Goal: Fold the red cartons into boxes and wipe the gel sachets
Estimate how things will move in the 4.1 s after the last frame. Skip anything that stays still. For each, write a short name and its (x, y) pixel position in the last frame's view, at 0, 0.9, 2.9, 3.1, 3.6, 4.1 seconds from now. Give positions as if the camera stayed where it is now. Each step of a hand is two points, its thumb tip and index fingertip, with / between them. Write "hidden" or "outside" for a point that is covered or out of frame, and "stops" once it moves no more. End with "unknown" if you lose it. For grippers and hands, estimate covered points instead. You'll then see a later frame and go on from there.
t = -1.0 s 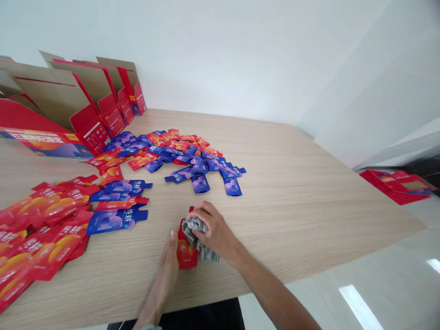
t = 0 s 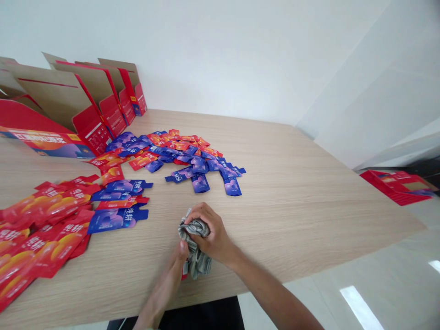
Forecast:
grey striped cloth: (195, 247) (190, 256) (192, 251) (198, 238) (187, 260) (200, 236)
red gel sachet: (185, 261) (171, 229) (177, 254) (181, 261) (172, 248) (179, 260)
left hand: (189, 242)/(195, 240) (169, 227)/(183, 231) (174, 238)/(184, 241) (175, 242)/(188, 244) (168, 237)/(177, 235) (174, 245)/(181, 236)
right hand: (186, 230)/(185, 226) (175, 254)/(171, 250) (179, 246)/(178, 242) (190, 228)/(186, 225) (175, 262)/(175, 254) (192, 225)/(188, 222)

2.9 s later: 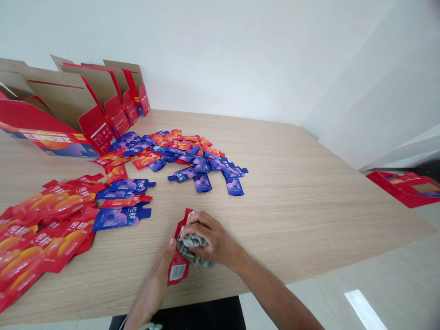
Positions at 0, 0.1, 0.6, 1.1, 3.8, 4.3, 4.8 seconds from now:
grey striped cloth: (194, 249) (200, 237) (189, 258) (202, 235) (210, 226) stops
red gel sachet: (179, 252) (184, 259) (175, 246) (182, 258) (117, 239) stops
red gel sachet: (115, 175) (115, 175) (115, 175) (115, 175) (110, 168) (150, 180) (142, 180)
left hand: (176, 236)/(186, 240) (178, 240)/(190, 242) (170, 235)/(179, 233) (176, 243)/(183, 235) (131, 165)/(116, 165) (159, 185)/(150, 175) (146, 183)/(138, 173)
right hand: (181, 245)/(180, 240) (193, 227)/(189, 224) (177, 260)/(177, 252) (195, 224)/(190, 221) (209, 213)/(203, 209) stops

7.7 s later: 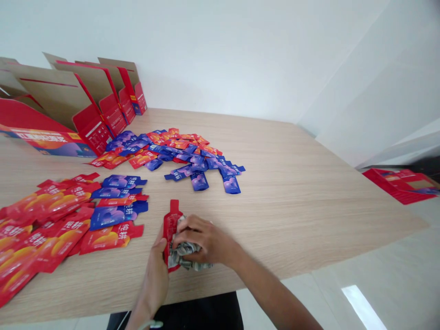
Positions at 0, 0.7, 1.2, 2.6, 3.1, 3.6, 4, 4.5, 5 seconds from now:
grey striped cloth: (188, 254) (202, 229) (181, 262) (193, 241) (190, 245) (185, 256) (190, 248) (194, 240) (196, 236)
red gel sachet: (171, 237) hidden (166, 233) (175, 252) (177, 247) (178, 242) (183, 245) (182, 249) (181, 249)
left hand: (169, 235)/(174, 224) (160, 234)/(161, 218) (162, 227)/(175, 219) (171, 236)/(175, 227) unknown
right hand: (173, 258)/(173, 249) (199, 216)/(196, 215) (172, 271)/(170, 266) (181, 235)/(178, 231) (177, 240)/(175, 236) (172, 256)/(170, 248) (176, 247)/(175, 241) (180, 234)/(177, 230) (183, 227)/(179, 223)

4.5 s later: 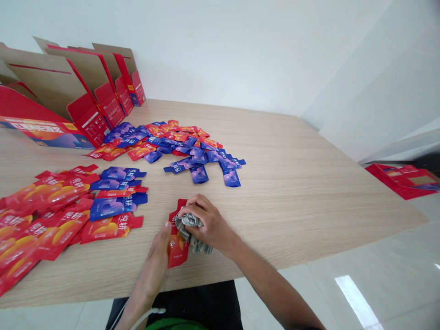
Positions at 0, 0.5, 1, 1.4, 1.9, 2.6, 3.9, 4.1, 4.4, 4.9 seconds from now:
grey striped cloth: (192, 231) (195, 228) (197, 224) (201, 218) (201, 218) (201, 217) (201, 218) (201, 219) (200, 220) (191, 237)
red gel sachet: (177, 238) (179, 239) (170, 231) (181, 230) (156, 214) (151, 210) (116, 209) stops
red gel sachet: (140, 151) (140, 151) (140, 151) (140, 151) (140, 151) (140, 151) (143, 149) (145, 150) (151, 169) (177, 210)
left hand: (169, 221)/(175, 222) (170, 222)/(175, 220) (178, 223)/(167, 207) (184, 240)/(189, 224) (148, 222)/(163, 213) (130, 219)/(157, 210) (147, 156)/(138, 150) (148, 157)/(133, 147) (153, 170)/(154, 178) (170, 218)/(181, 222)
right hand: (179, 225)/(176, 221) (182, 219)/(178, 215) (190, 216)/(185, 214) (199, 206)/(192, 205) (199, 206)/(192, 205) (199, 206)/(193, 205) (197, 209)/(190, 206) (198, 209)/(190, 206) (196, 211)/(191, 208) (177, 233)/(175, 229)

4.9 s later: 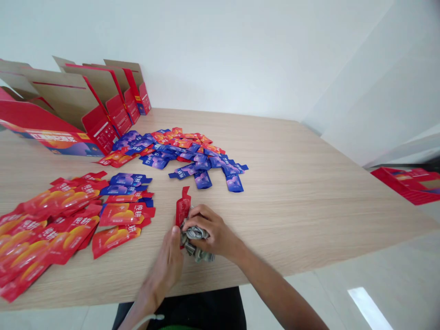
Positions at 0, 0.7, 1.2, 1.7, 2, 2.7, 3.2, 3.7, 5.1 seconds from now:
grey striped cloth: (196, 241) (198, 234) (197, 234) (194, 250) (201, 232) (202, 228) (191, 253) (199, 231) (209, 219)
red gel sachet: (183, 214) (183, 241) (182, 239) (171, 229) (170, 227) (192, 247) (174, 229) (184, 255) (124, 224)
left hand: (175, 223)/(186, 227) (178, 239)/(189, 239) (176, 239)/(186, 238) (172, 229)/(175, 213) (179, 234)/(176, 214) (189, 246)/(191, 229) (166, 235)/(170, 220) (182, 252)/(180, 234) (165, 213)/(172, 202)
right hand: (183, 238)/(181, 234) (190, 226)/(185, 223) (187, 228)/(183, 225) (181, 250)/(178, 246) (193, 225)/(189, 222) (195, 217)/(189, 215) (177, 257)/(175, 249) (192, 221)/(185, 218) (208, 207)/(200, 203)

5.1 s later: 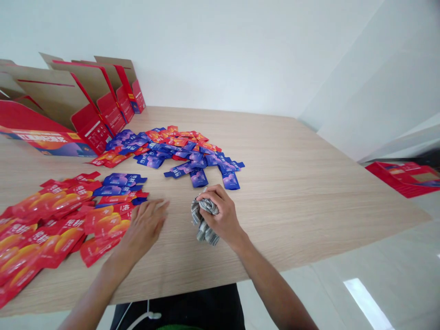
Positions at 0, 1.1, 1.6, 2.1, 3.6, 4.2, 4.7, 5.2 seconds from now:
grey striped cloth: (205, 218) (203, 220) (196, 229) (196, 228) (199, 223) (205, 228) (194, 242) (193, 234)
blue gel sachet: (198, 177) (185, 210) (183, 225) (186, 236) (188, 238) (180, 229) (177, 232) (184, 247)
left hand: (161, 213)/(168, 202) (185, 223)/(183, 206) (177, 221)/(184, 215) (180, 227)/(190, 217) (188, 235)/(192, 221) (185, 225)/(184, 223) (179, 229)/(186, 219) (177, 232)/(186, 226)
right hand: (204, 205)/(196, 202) (201, 209)/(192, 206) (190, 217)/(181, 216) (190, 217)/(185, 215) (195, 212)/(192, 213) (199, 208)/(198, 205) (181, 227)/(182, 225) (184, 225)/(181, 223)

